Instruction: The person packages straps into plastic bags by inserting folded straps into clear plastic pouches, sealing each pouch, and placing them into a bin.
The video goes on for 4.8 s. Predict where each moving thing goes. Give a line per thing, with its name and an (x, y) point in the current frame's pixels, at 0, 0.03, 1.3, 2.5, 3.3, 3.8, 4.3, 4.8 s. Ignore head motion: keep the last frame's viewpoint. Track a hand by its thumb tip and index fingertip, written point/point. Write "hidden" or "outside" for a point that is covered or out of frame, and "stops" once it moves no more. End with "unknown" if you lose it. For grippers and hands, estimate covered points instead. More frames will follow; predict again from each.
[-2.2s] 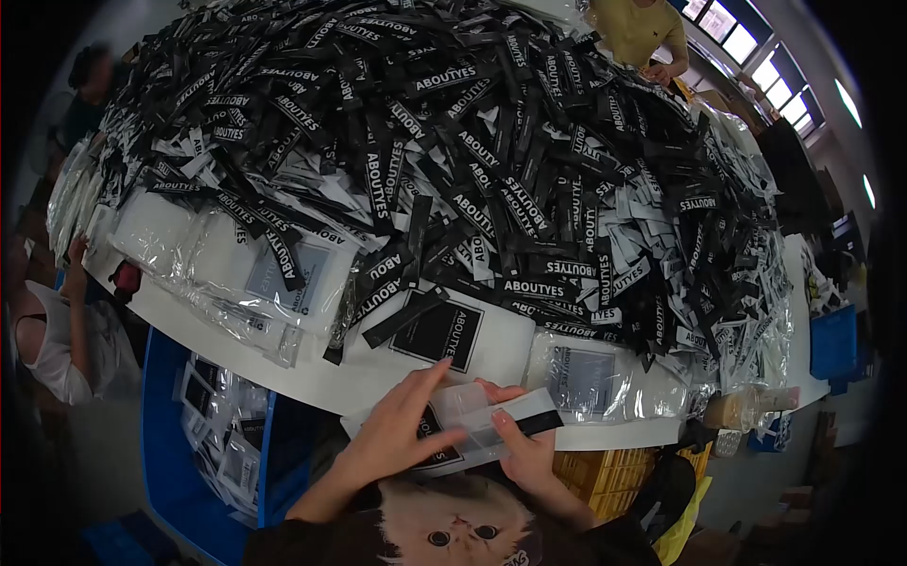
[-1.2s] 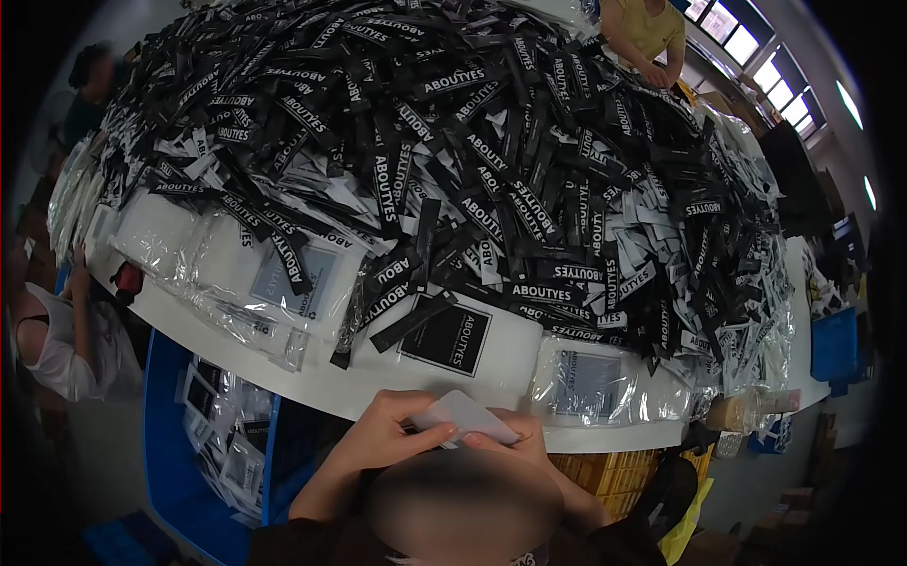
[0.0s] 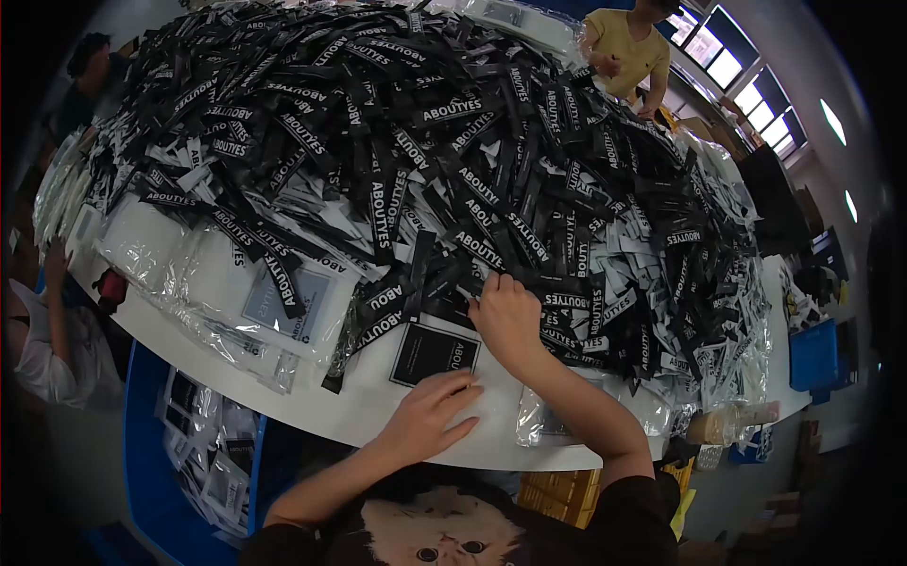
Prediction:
frosted plastic pouch with black label: (453, 359) (454, 357) (465, 418) (434, 433) (472, 444) (440, 453) (438, 473) (433, 459)
black ABOUTYES strap: (482, 280) (485, 281) (541, 435) (529, 455) (529, 441) (468, 452) (460, 483) hidden
left hand: (475, 415)/(474, 388) (478, 413)/(478, 384) (472, 463)/(488, 435) (479, 500)/(486, 474) (487, 470)/(485, 405) (436, 421)/(434, 419) (444, 466)/(435, 461) (432, 434)/(436, 432)
right hand: (477, 299)/(495, 293) (481, 299)/(497, 293) (510, 434)/(509, 446) (479, 458)/(474, 445) (500, 428)/(490, 420) (494, 437)/(486, 428) (464, 469)/(458, 465) (449, 449)/(443, 447)

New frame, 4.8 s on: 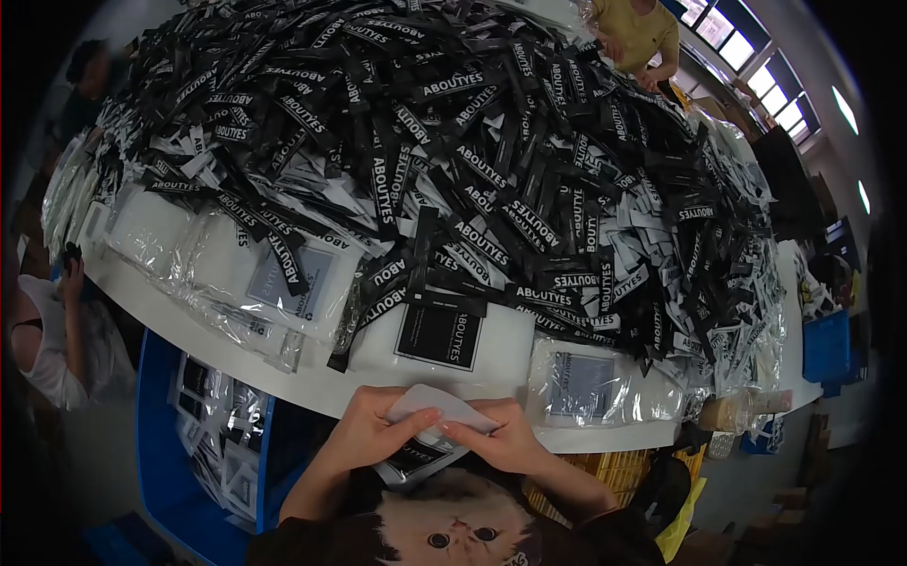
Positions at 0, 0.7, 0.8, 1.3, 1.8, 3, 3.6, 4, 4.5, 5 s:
frosted plastic pouch with black label: (461, 340) (461, 340) (461, 340) (458, 335) (467, 329) (444, 392) (459, 414) (452, 419) (449, 433) (460, 419)
black ABOUTYES strap: (446, 301) (436, 301) (463, 259) (526, 215) (513, 459) (498, 427) (536, 427) (521, 428) hidden hidden
left hand: (432, 411)/(438, 410) (214, 449)/(226, 435) (251, 436)/(268, 433) (472, 389)/(477, 350) (446, 348)/(429, 359) (454, 433)/(450, 416) (476, 449)/(474, 379) (493, 464)/(482, 382) (446, 428)/(447, 422) (449, 422)/(441, 421)
right hand: (450, 427)/(444, 425) (454, 313)/(454, 300) (465, 277)/(464, 259) (514, 217)/(506, 215) (482, 435)/(483, 443) (490, 432)/(476, 389) (520, 410)/(512, 389) (509, 416)/(497, 403) (488, 439)/(476, 430) (467, 435)/(462, 431)

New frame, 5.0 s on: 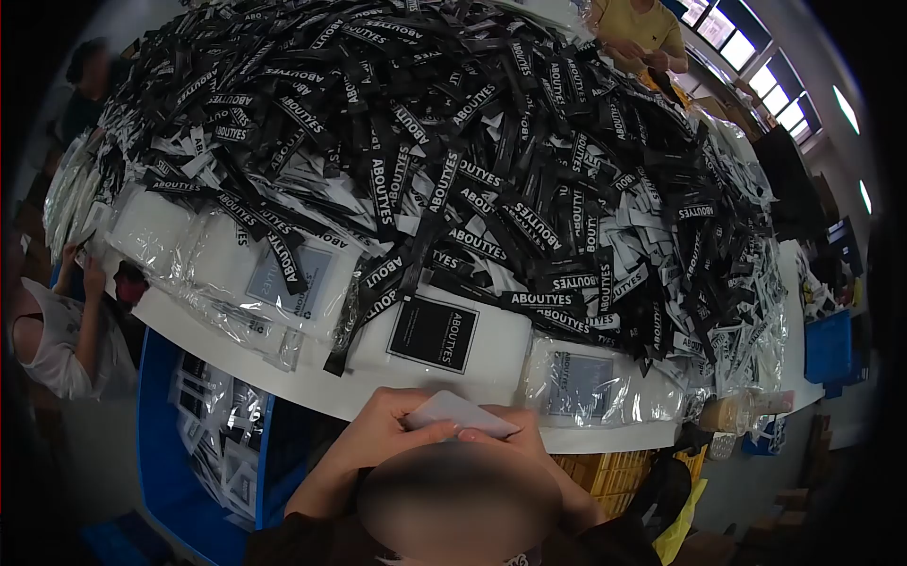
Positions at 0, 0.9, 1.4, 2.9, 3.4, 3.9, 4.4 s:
frosted plastic pouch with black label: (456, 417) (176, 398) hidden hidden hidden hidden hidden
frosted plastic pouch with black label: (456, 340) (456, 340) (454, 335) (455, 396) (448, 404) (408, 418) (433, 421)
black ABOUTYES strap: hidden (485, 262) (508, 268) (535, 414) (502, 425) (456, 449) (536, 406)
left hand: (446, 421)/(438, 420) (223, 444)/(240, 433) (467, 386)/(467, 361) (462, 444)/(478, 417) (460, 422)/(467, 416) (453, 445)/(457, 424) (493, 459)/(486, 391)
right hand: (464, 434)/(459, 430) (478, 266)/(480, 261) (513, 287)/(513, 276) (506, 416)/(509, 414) (462, 431)/(476, 429) (467, 443)/(453, 398) (490, 423)/(493, 415)

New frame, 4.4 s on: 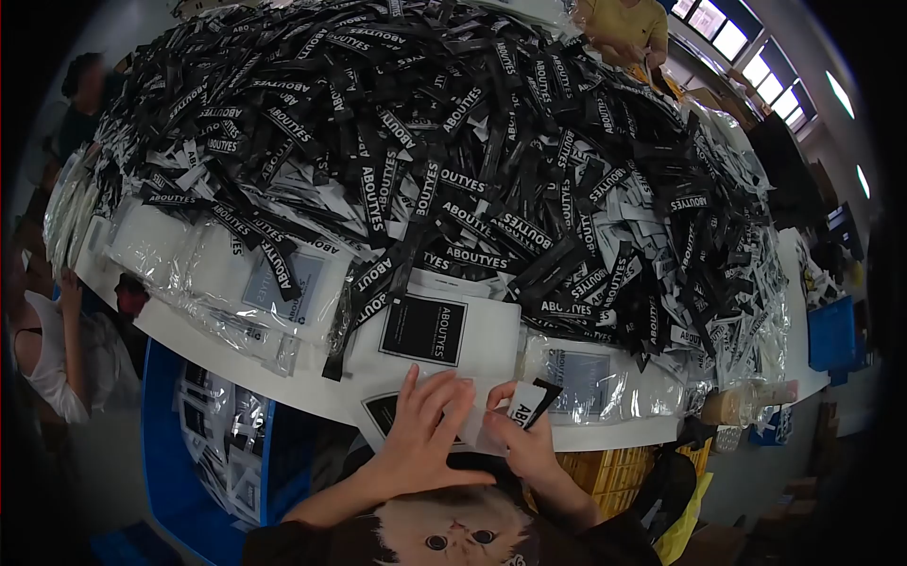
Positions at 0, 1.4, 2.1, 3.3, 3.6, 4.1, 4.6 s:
frosted plastic pouch with black label: (425, 422) (444, 440) (361, 446) hidden hidden hidden hidden
frosted plastic pouch with black label: (446, 333) (446, 333) (446, 333) (444, 333) (441, 342) (448, 369) (429, 397)
black ABOUTYES strap: hidden hidden hidden (573, 399) (510, 458) (535, 448) (485, 431)
left hand: (487, 459)/(475, 390) (451, 441)/(448, 435) (327, 420)/(337, 426) (458, 384)/(462, 345) (438, 358)/(438, 353) (453, 407)/(469, 383) (447, 427)/(447, 410)
right hand: (483, 423)/(486, 415) (460, 449)/(459, 449) (410, 410)/(414, 403) (533, 386)/(536, 382) (478, 434)/(483, 443) (497, 435)/(495, 446) (457, 439)/(453, 414)

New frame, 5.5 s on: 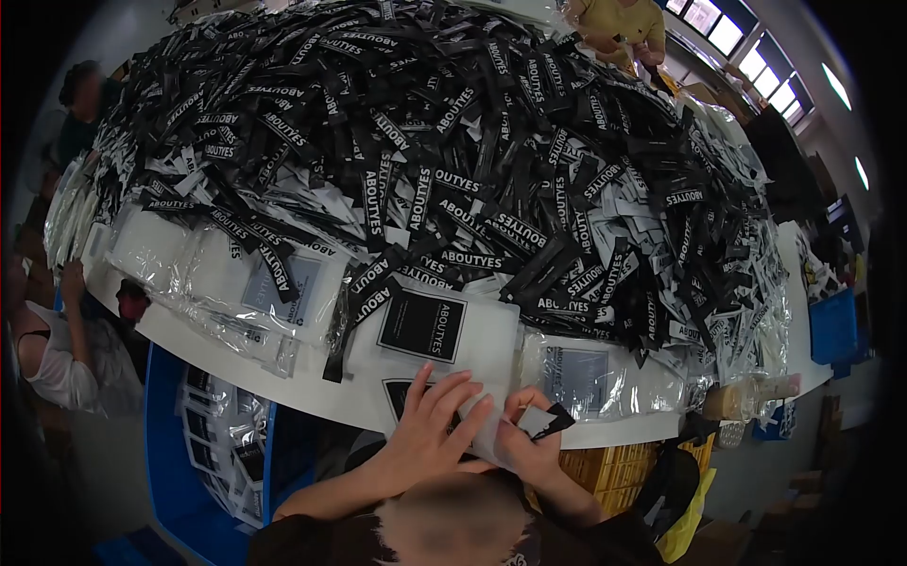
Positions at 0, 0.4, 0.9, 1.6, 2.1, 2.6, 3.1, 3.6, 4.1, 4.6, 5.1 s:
frosted plastic pouch with black label: (451, 420) (438, 418) (434, 418) (421, 438) (423, 428) (371, 426) hidden hidden hidden hidden hidden
frosted plastic pouch with black label: (445, 328) (445, 328) (445, 328) (445, 328) (445, 328) (445, 328) (445, 328) (445, 328) (439, 333) (445, 335) (497, 371)
black ABOUTYES strap: (547, 422) (557, 445) (519, 411) (456, 442) hidden hidden hidden hidden hidden hidden hidden
black ABOUTYES strap: hidden hidden hidden hidden hidden hidden (341, 320) (382, 263) (388, 226) (515, 445) (553, 433)
left hand: (490, 453)/(492, 401) (463, 445)/(442, 366) (470, 452)/(455, 373) (424, 406)/(426, 405) (427, 415)/(423, 410) (359, 398)/(371, 407) (229, 463)/(243, 448) (438, 392)/(437, 375) (452, 382)/(450, 357) (439, 346)/(433, 349) (483, 422)/(502, 393)
right hand: (494, 425)/(503, 418) (521, 420)/(521, 423) (511, 397)/(491, 387) (483, 427)/(476, 427) (461, 433)/(454, 418) (394, 404)/(426, 405) (346, 377)/(338, 365) (366, 287)/(375, 267) (410, 226)/(419, 220) (476, 427)/(494, 419) (519, 421)/(515, 429)

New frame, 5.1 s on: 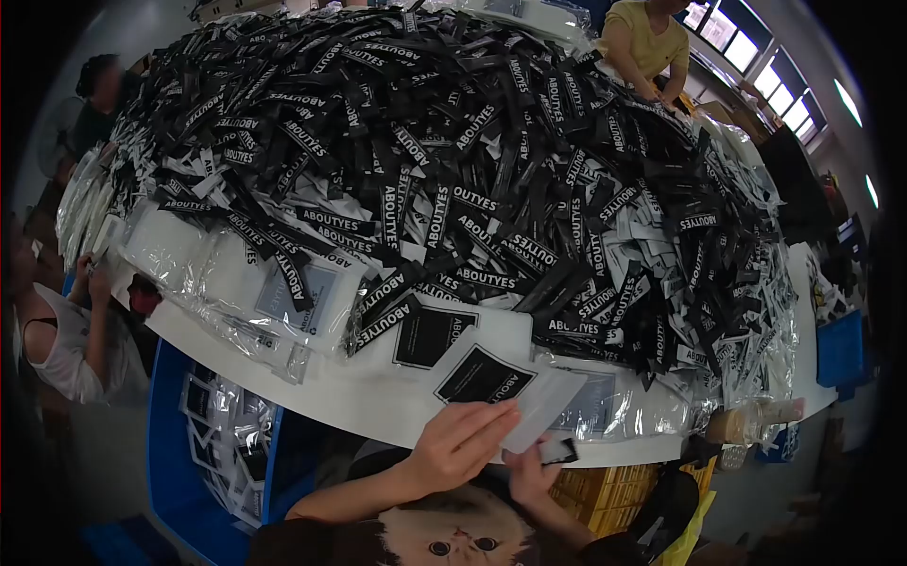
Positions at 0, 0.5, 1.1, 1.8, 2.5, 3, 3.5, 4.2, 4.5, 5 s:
frosted plastic pouch with black label: (506, 391) (437, 398) (429, 400) (441, 430) (431, 442) (432, 465) (413, 438) hidden hidden hidden
black ABOUTYES strap: (557, 451) (483, 437) (495, 429) (548, 421) (472, 432) (460, 477) hidden hidden hidden hidden
black ABOUTYES strap: hidden hidden hidden hidden hidden hidden hidden (415, 261) (444, 231) (505, 434)
left hand: (490, 439)/(510, 412) (450, 443)/(450, 427) (436, 439)/(424, 424) (467, 460)/(456, 386) (428, 415)/(429, 411) (453, 450)/(446, 442) (407, 434)/(409, 430) (346, 422)/(359, 426) (477, 390)/(478, 368) (457, 374)/(448, 373)
right hand: (524, 439)/(520, 446) (454, 456)/(461, 432) (479, 435)/(478, 399) (566, 405)/(556, 393) (505, 405)/(493, 400) (456, 452)/(457, 452) (429, 445)/(430, 434) (401, 273)/(419, 254) (441, 227)/(453, 231) (478, 427)/(490, 425)

